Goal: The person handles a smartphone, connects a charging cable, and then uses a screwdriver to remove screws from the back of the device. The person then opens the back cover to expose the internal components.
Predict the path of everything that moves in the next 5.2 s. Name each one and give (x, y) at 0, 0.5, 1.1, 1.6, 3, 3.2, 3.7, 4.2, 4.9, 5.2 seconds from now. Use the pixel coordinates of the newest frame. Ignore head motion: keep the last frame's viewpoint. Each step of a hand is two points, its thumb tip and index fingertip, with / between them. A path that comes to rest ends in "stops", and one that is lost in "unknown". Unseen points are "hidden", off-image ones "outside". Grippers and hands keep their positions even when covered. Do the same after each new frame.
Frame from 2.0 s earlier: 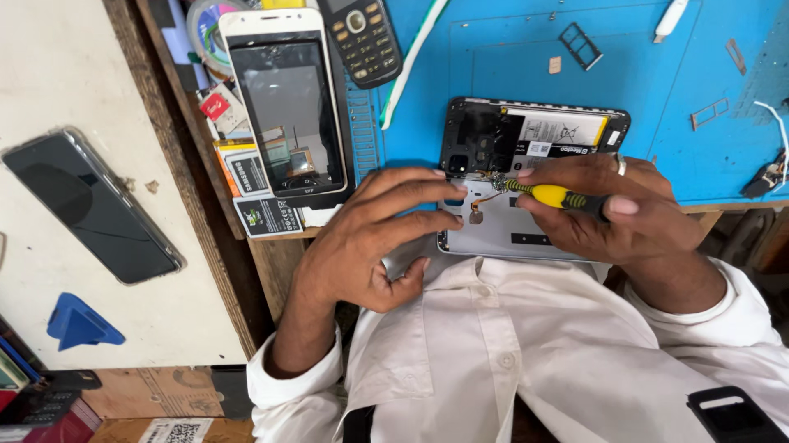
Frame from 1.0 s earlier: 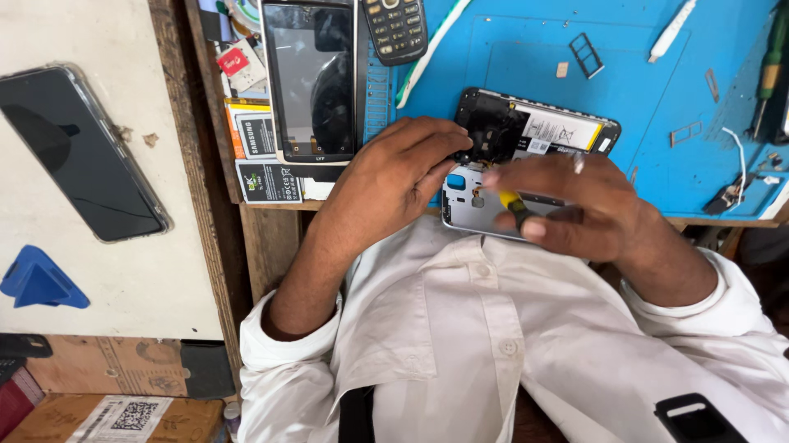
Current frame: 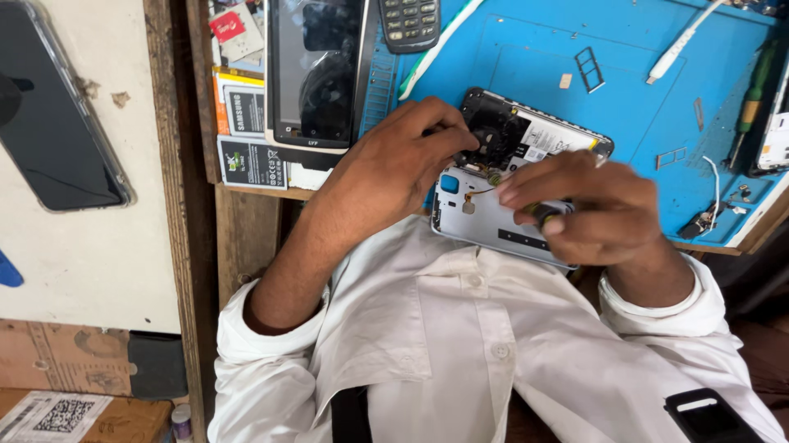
yellow and black screwdriver: (528, 204) (530, 196) (535, 197) (632, 169) (543, 173) (539, 172) (520, 194) (509, 203) (511, 193) (512, 196)
left hand: (449, 160)/(472, 141) (454, 162)/(486, 92) (463, 173)/(485, 113) (518, 170)/(518, 149) (451, 147)/(462, 138) (449, 148)/(461, 139) (449, 148)/(463, 136) (440, 144)/(455, 138) stops
right hand: (517, 226)/(550, 215) (523, 214)/(567, 210) (519, 207)/(576, 206) (615, 171)/(741, 170) (534, 183)/(602, 173) (529, 182)/(593, 170) (507, 211)/(555, 208) (504, 213)/(537, 200) (508, 205)/(542, 194) (500, 208)/(538, 196)

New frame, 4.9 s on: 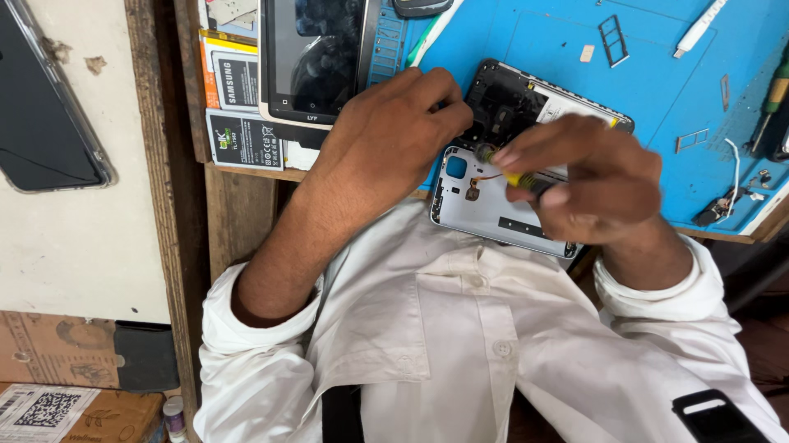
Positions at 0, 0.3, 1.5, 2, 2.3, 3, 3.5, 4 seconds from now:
yellow and black screwdriver: (518, 177) (519, 180) (757, 114) (774, 96) outside (766, 73) (713, 95) (603, 127)
opened black smartphone with exposed battery: (545, 113) (546, 115) (562, 116) (546, 109) (541, 107) (554, 94) (549, 103) (548, 102)
silver phone back cover: (507, 203) (507, 203) (507, 203) (507, 203) (507, 203) (501, 184) (492, 191) (492, 191)
left hand: (444, 125)/(457, 120) (445, 129)/(459, 123) (527, 71)/(531, 65) (473, 141)/(488, 134) (489, 146)/(489, 131) (472, 166)/(473, 157) (480, 139)/(513, 55) (478, 140)/(533, 22)
right hand: (512, 190)/(552, 178) (505, 192)/(548, 180) (763, 119)/(762, 90) (774, 102)/(763, 81) (788, 86)/outside (763, 79)/(762, 56) (692, 99)/(723, 92) (591, 131)/(691, 113)

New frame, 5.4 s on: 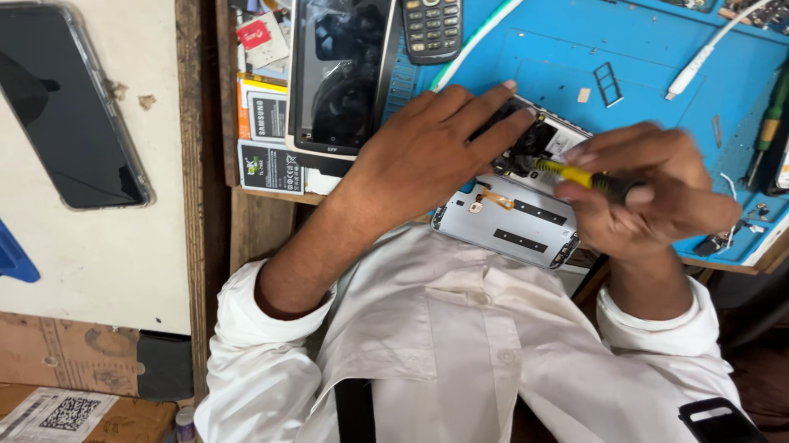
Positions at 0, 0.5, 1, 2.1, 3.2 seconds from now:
yellow and black screwdriver: (577, 176) (566, 190) (573, 178) (702, 147) (602, 150)
left hand: (484, 166)/(521, 113) (456, 54)/outside (487, 126)/(508, 102) (539, 88)/(551, 78) (512, 119)/(548, 93)
right hand: (561, 184)/(640, 186) (545, 209)/(625, 202) (547, 200)/(627, 191) (668, 150)/(767, 157) (577, 169)/(661, 166)

